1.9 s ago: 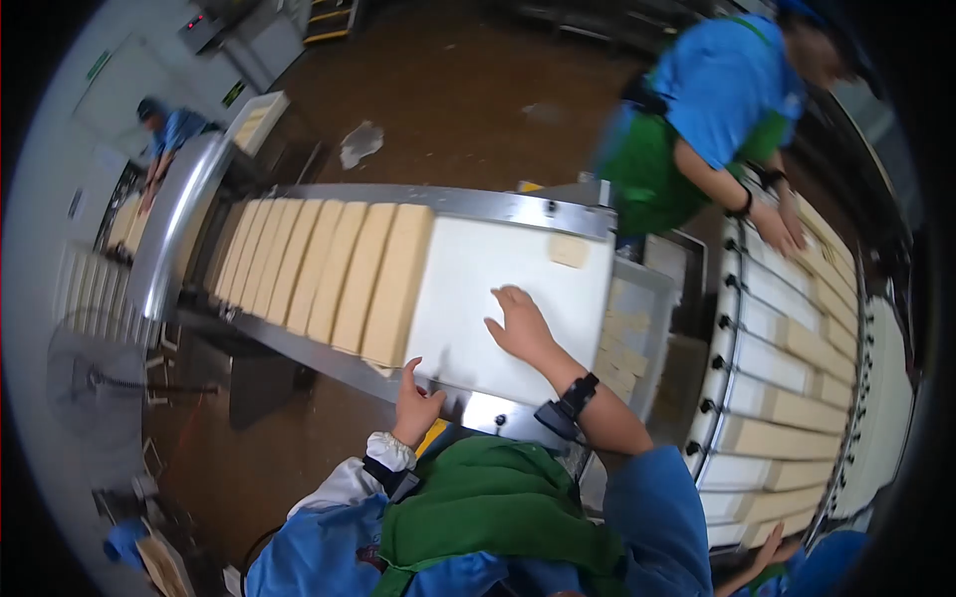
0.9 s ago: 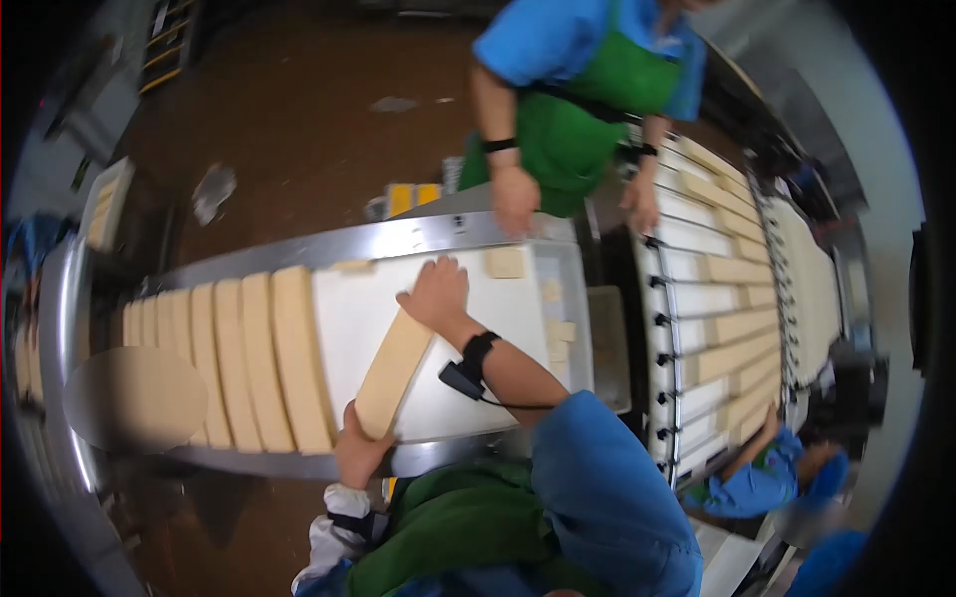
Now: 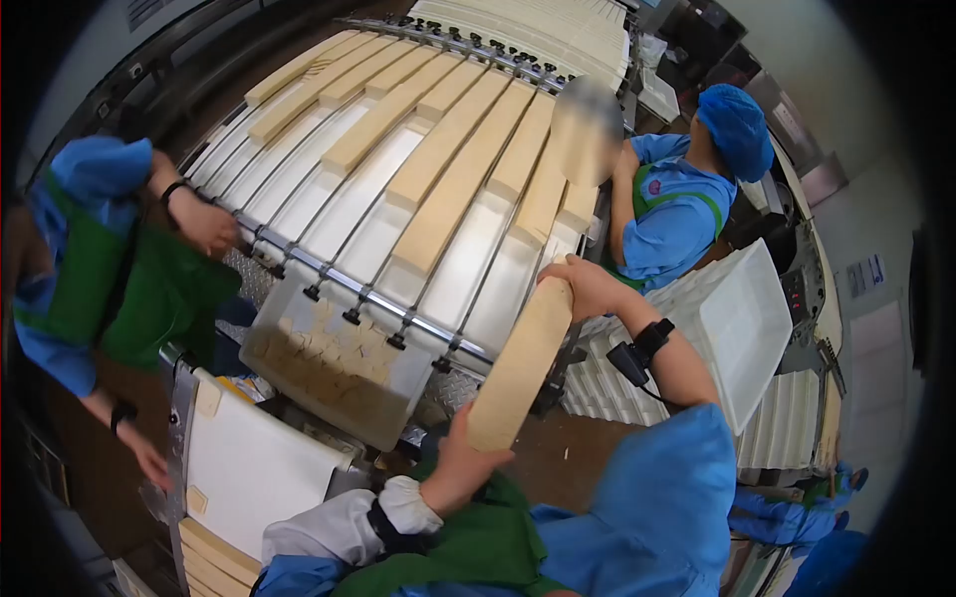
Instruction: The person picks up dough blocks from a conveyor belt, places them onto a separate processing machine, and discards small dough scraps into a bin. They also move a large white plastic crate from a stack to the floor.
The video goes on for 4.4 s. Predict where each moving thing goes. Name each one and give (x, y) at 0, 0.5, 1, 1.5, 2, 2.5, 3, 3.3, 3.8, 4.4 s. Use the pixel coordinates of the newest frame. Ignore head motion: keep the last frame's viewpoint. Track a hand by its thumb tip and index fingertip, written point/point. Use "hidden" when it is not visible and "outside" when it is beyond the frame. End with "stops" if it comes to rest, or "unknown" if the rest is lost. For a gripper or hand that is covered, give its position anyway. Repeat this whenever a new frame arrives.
long beige dough block: (521, 363) (558, 287) (561, 289) (553, 280) stops
long beige dough block: (241, 573) (241, 573) (241, 573) (241, 573) (241, 573) (241, 573) (241, 573) (259, 542) (256, 541) (270, 486)
small dough scrap: hidden hidden (521, 369) (357, 360) hidden hidden hidden hidden hidden hidden
left hand: (511, 453)/(477, 404) (546, 351)/(518, 322) (516, 366)/(499, 346) (365, 402)/(342, 381) (401, 396)/(378, 371) (357, 431)/(329, 417) (310, 572)/(300, 583) (296, 575)/(283, 585) (292, 568)/(275, 576) (291, 538)/(261, 531)
right hand: (570, 313)/(541, 283) (571, 280)/(556, 244) (535, 349)/(523, 304) (499, 366)/(502, 347) (503, 357)/(519, 344) (422, 371)/(426, 362) (234, 521)/(222, 510) (208, 543)/(185, 529) (195, 528)/(184, 512) (258, 454)/(245, 443)

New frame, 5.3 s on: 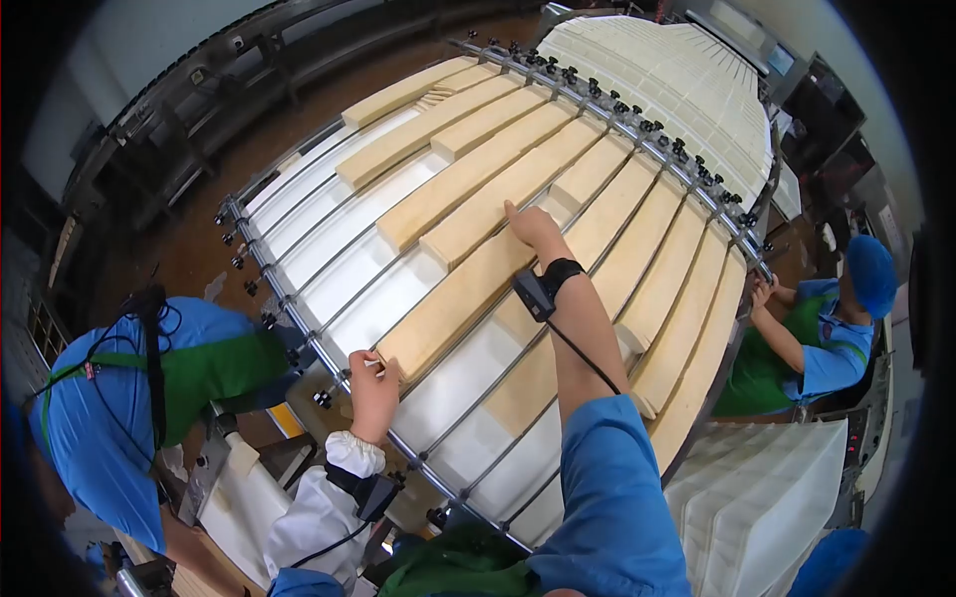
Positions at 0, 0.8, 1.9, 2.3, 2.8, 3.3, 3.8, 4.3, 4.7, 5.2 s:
long beige dough block: (456, 303) (554, 271) (554, 271) (554, 271) (554, 271) (554, 271) (554, 271) (554, 271) (554, 271) hidden
long beige dough block: (231, 584) (231, 584) (245, 579) (240, 578) (272, 567) (318, 558) (533, 471) (582, 392) stops
small dough scrap: hidden hidden hidden hidden hidden hidden hidden (526, 467) (402, 534) hidden
left hand: (394, 361)/(376, 358) (376, 379)/(369, 375) outside outside outside/(254, 588) (307, 592)/(277, 565) (495, 555)/(469, 506) (525, 464)/(514, 459) (381, 554)/(353, 541) outside
right hand: (502, 206)/(527, 219) (439, 330)/(446, 316) (205, 557)/(188, 540) (200, 556)/(187, 541) (260, 550)/(264, 505) (355, 542)/(332, 524) (590, 422)/(576, 373) (576, 494)/(592, 465) (528, 454)/(557, 410) outside

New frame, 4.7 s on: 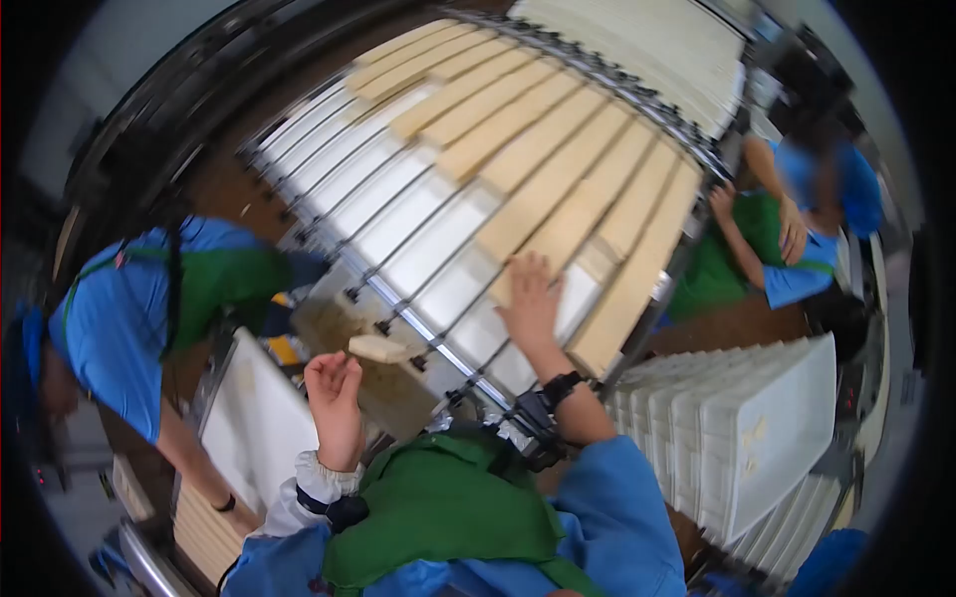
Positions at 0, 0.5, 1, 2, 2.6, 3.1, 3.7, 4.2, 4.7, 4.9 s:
long beige dough block: (238, 512) (238, 512) (257, 495) (286, 472) (311, 555) (303, 462) (523, 365) (544, 341) (585, 294) (585, 294)
left hand: (357, 371)/(334, 357) (269, 501)/(253, 502) (260, 537)/(249, 545) (275, 522)/(248, 503) (261, 531)/(237, 531) (253, 483)/(216, 475) (493, 446)/(472, 399) (501, 407)/(488, 377) (520, 360)/(510, 352) (510, 365)/(507, 355)
right hand: (497, 308)/(517, 258) (261, 482)/(237, 472) (203, 491)/(188, 473) (279, 465)/(249, 433) (280, 493)/(258, 480) (330, 454)/(303, 441) (572, 336)/(549, 303) (576, 250)/(606, 245) (535, 328)/(552, 298) (524, 355)/(538, 316)

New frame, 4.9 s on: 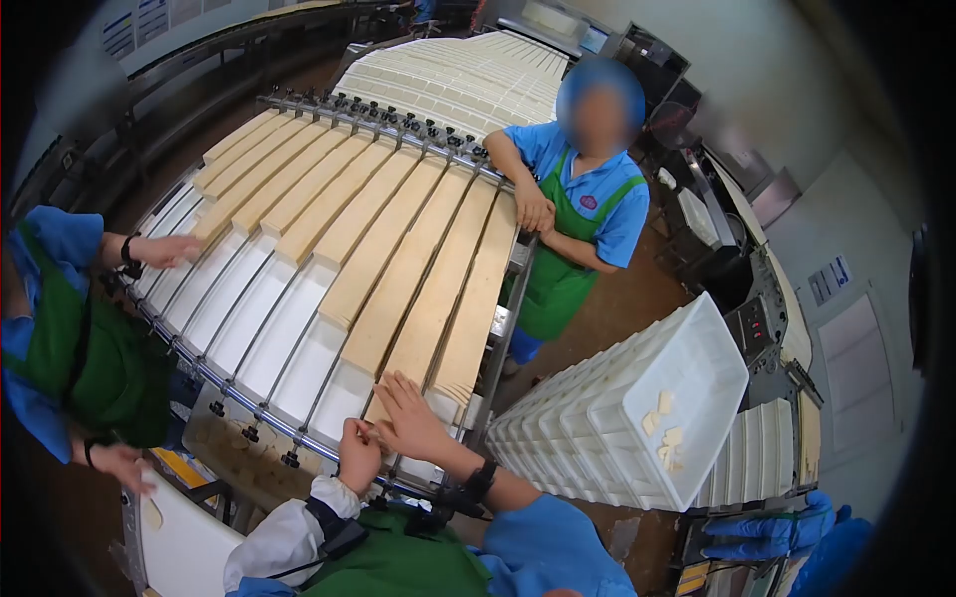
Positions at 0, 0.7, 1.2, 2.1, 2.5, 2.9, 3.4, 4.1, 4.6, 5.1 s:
small dough scrap: (375, 433) (242, 454) hidden hidden hidden hidden hidden hidden hidden hidden
small dough scrap: hidden hidden (366, 435) (315, 485) (329, 493) (325, 489) (318, 488) (256, 505) hidden hidden
left hand: (373, 437)/(366, 429) (263, 495)/(233, 477) (309, 497)/(291, 473) (304, 485)/(297, 476) (323, 496)/(323, 486) (319, 493)/(321, 489) (308, 494)/(308, 490) (257, 517)/(255, 506) (234, 570)/(206, 556) outside
right hand: (378, 425)/(379, 386) (384, 436)/(369, 418) (372, 446)/(364, 436) (376, 441)/(380, 416) (328, 486)/(318, 474) (322, 491)/(316, 482) (316, 487)/(310, 478) (260, 507)/(243, 493) (234, 538)/(204, 512) outside/(161, 590)

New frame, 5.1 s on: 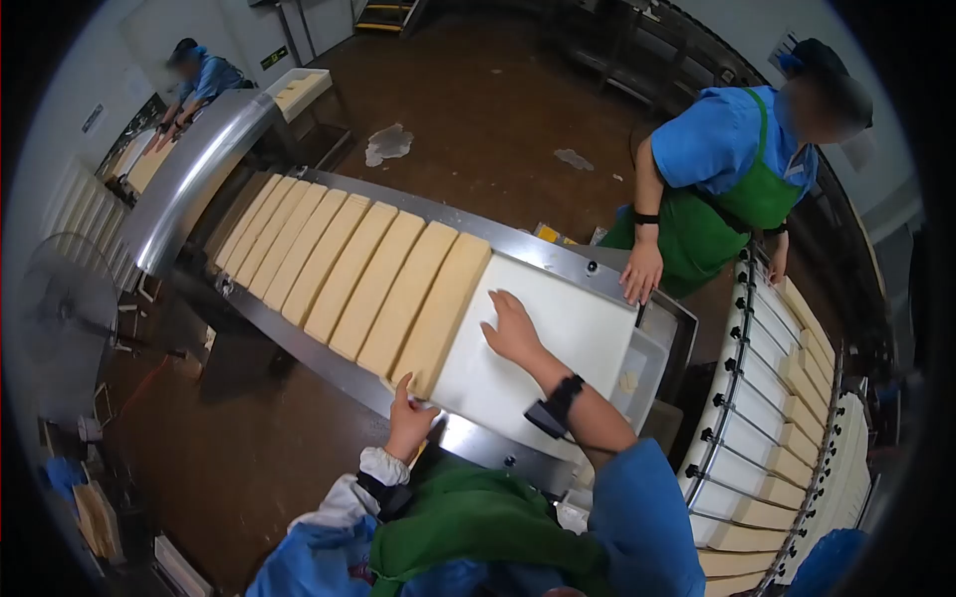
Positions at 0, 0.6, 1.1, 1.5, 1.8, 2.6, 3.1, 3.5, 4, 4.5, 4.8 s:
long beige dough block: (444, 313) (446, 325) (528, 371) (638, 417) (734, 465) (764, 486) stops
small dough scrap: hidden hidden hidden hidden hidden (721, 467) (687, 445) hidden hidden hidden hidden
left hand: (439, 411)/(413, 373) (437, 395)/(416, 362) (466, 410)/(466, 359) (568, 432)/(581, 392) (711, 477)/(726, 441) (723, 462)/(727, 456) (693, 460)/(697, 428) (650, 470)/(647, 443) (606, 458)/(596, 436) (609, 461)/(602, 438) (611, 463)/(604, 443)
right hand: (484, 325)/(493, 292) (459, 258)/(474, 248) (565, 368)/(589, 351) (667, 424)/(677, 410) (738, 487)/(753, 460) (699, 543)/(711, 538) (676, 537)/(695, 528) (665, 505)/(690, 490) (624, 480)/(650, 456) stops

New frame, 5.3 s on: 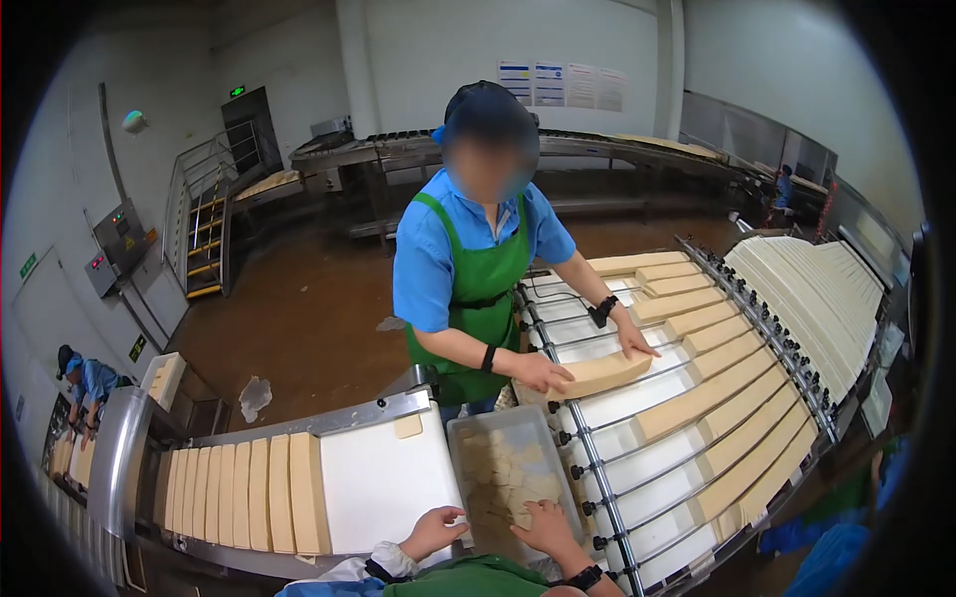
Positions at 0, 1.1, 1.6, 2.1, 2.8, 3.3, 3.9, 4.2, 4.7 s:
long beige dough block: (308, 493) (308, 493) (306, 495) (312, 497) (397, 494) (603, 403) (662, 380) stops
small dough scrap: hidden hidden hidden hidden hidden hidden (620, 402) (584, 411) hidden
left hand: (469, 526)/(463, 516) (392, 545)/(382, 533) (339, 551)/(317, 535) (338, 544)/(328, 533) (369, 536)/(354, 510) (564, 431)/(552, 398) (618, 399)/(621, 400) (589, 413)/(584, 406) (485, 518)/(477, 514)
right hand: (510, 530)/(526, 503) (417, 527)/(414, 504) (305, 461)/(304, 438) (309, 450)/(313, 433) (440, 480)/(435, 463) (640, 386)/(652, 371) (651, 473)/(662, 453) (614, 468)/(622, 444) (573, 504)/(599, 466)

